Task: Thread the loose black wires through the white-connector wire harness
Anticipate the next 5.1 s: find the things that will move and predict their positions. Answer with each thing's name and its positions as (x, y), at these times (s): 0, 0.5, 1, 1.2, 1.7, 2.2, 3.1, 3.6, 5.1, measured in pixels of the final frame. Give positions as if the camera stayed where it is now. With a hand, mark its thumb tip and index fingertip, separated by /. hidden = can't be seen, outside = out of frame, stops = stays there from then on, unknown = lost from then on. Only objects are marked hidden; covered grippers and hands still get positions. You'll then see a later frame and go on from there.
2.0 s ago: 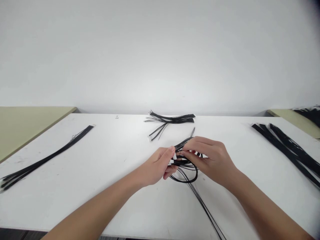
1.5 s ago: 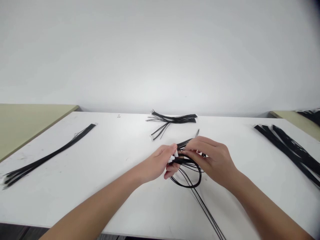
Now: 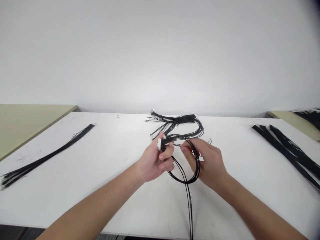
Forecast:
black wire harness with white connectors: (180, 139) (180, 142) (182, 146) (182, 149) (182, 152) (183, 152) (183, 157) (178, 137) (178, 139)
left hand: (163, 133)/(170, 146) (165, 132)/(170, 149) (169, 134)/(170, 154) (169, 135)/(168, 154) (169, 136)/(168, 158) (169, 136)/(164, 161) (176, 141)/(173, 165) (160, 128)/(165, 145) (162, 132)/(172, 146)
right hand: (185, 149)/(186, 152) (213, 139)/(209, 142) (236, 118)/(221, 117) (233, 122)/(222, 112) (204, 139)/(203, 143) (203, 139)/(202, 144) (188, 148)/(186, 153) (198, 137)/(198, 142) (192, 149)/(195, 153)

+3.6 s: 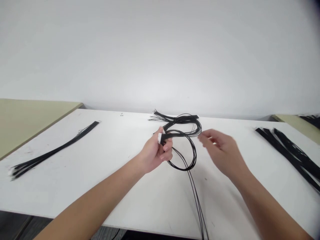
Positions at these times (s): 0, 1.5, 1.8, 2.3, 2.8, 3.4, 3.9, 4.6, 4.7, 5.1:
black wire harness with white connectors: (180, 135) (180, 137) (182, 141) (182, 146) (186, 150) (186, 151) (186, 154) (185, 157) stops
left hand: (163, 126)/(167, 143) (165, 131)/(174, 145) (167, 132)/(173, 148) (168, 132)/(168, 154) (171, 136)/(169, 161) (172, 137)/(172, 162) (175, 138)/(173, 164) (174, 138)/(178, 161) (174, 139)/(178, 162) (176, 140)/(172, 170)
right hand: (200, 137)/(200, 142) (194, 147)/(197, 151) (224, 130)/(213, 128) (241, 119)/(233, 118) (201, 147)/(212, 154) (202, 149)/(208, 157) (195, 145)/(194, 148) (191, 148)/(187, 153) stops

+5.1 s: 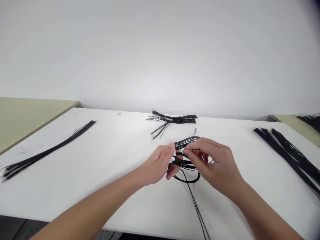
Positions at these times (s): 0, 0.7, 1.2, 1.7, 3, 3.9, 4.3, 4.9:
black wire harness with white connectors: (185, 161) (185, 161) (184, 160) (184, 160) (186, 145) (184, 140) stops
left hand: (175, 142)/(171, 174) (176, 142)/(172, 176) (176, 143)/(172, 171) (175, 142)/(171, 176) (173, 142)/(176, 158) (168, 138)/(172, 149) stops
right hand: (189, 152)/(186, 156) (189, 153)/(187, 157) (189, 151)/(187, 155) (188, 150)/(185, 155) (199, 130)/(194, 136) (186, 151)/(183, 153) (187, 154)/(184, 157) (195, 160)/(193, 150)

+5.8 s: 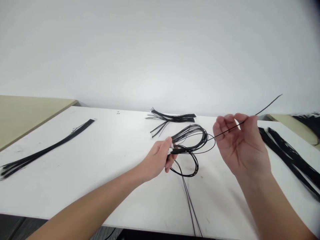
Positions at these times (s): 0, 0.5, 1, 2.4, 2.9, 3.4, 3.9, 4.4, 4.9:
black wire harness with white connectors: (186, 149) (187, 150) (188, 151) (186, 154) (180, 135) (181, 135) (180, 136) (183, 143) (187, 149)
left hand: (172, 137)/(174, 160) (172, 137)/(170, 165) (173, 140)/(169, 169) (176, 143)/(174, 168) (162, 129)/(169, 144) (163, 128)/(170, 144) (162, 129)/(170, 143) (168, 134)/(173, 150) (174, 137)/(174, 165)
right hand: (254, 114)/(240, 117) (206, 147)/(205, 153) (207, 150)/(207, 157) (189, 149)/(187, 152) (182, 151)/(182, 155) (180, 155)/(183, 160) (182, 156)/(186, 159) (223, 130)/(222, 130) (257, 115)/(247, 111)

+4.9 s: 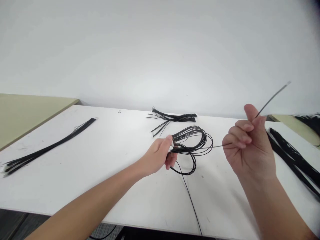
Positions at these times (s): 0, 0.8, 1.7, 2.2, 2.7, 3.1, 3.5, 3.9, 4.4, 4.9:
black wire harness with white connectors: (186, 148) (187, 149) (187, 150) (186, 152) (185, 152) (185, 151) (180, 136) (179, 133) (178, 132) (181, 142)
left hand: (174, 136)/(173, 164) (175, 139)/(175, 166) (174, 140)/(174, 167) (176, 141)/(175, 168) (175, 141)/(173, 166) (174, 138)/(173, 166) (164, 128)/(168, 144) (162, 127)/(167, 141) (162, 128)/(169, 140) (169, 131)/(168, 152)
right hand: (257, 115)/(247, 110) (202, 147)/(204, 156) (195, 144)/(197, 153) (187, 146)/(185, 153) (185, 146)/(183, 152) (186, 146)/(184, 149) (199, 134)/(197, 131) (190, 146)/(195, 124) (205, 155)/(205, 164) (226, 123)/(217, 128)

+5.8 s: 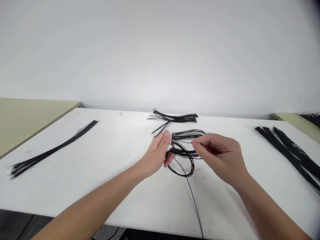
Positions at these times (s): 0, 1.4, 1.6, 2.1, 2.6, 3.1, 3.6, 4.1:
black wire harness with white connectors: (183, 150) (181, 143) (175, 133) (176, 133) (181, 141) (183, 143) (183, 145) (184, 148)
left hand: (170, 132)/(172, 146) (165, 129)/(167, 143) (158, 126)/(162, 139) (157, 123)/(163, 133) (165, 127)/(168, 138) (168, 131)/(169, 143) (171, 133)/(169, 146) (172, 134)/(172, 146)
right hand: (196, 145)/(196, 151) (205, 134)/(203, 130) (198, 139)/(196, 139) (210, 143)/(210, 146) (243, 119)/(233, 118) (194, 146)/(196, 153) (194, 149)/(194, 155) (197, 151)/(196, 157)

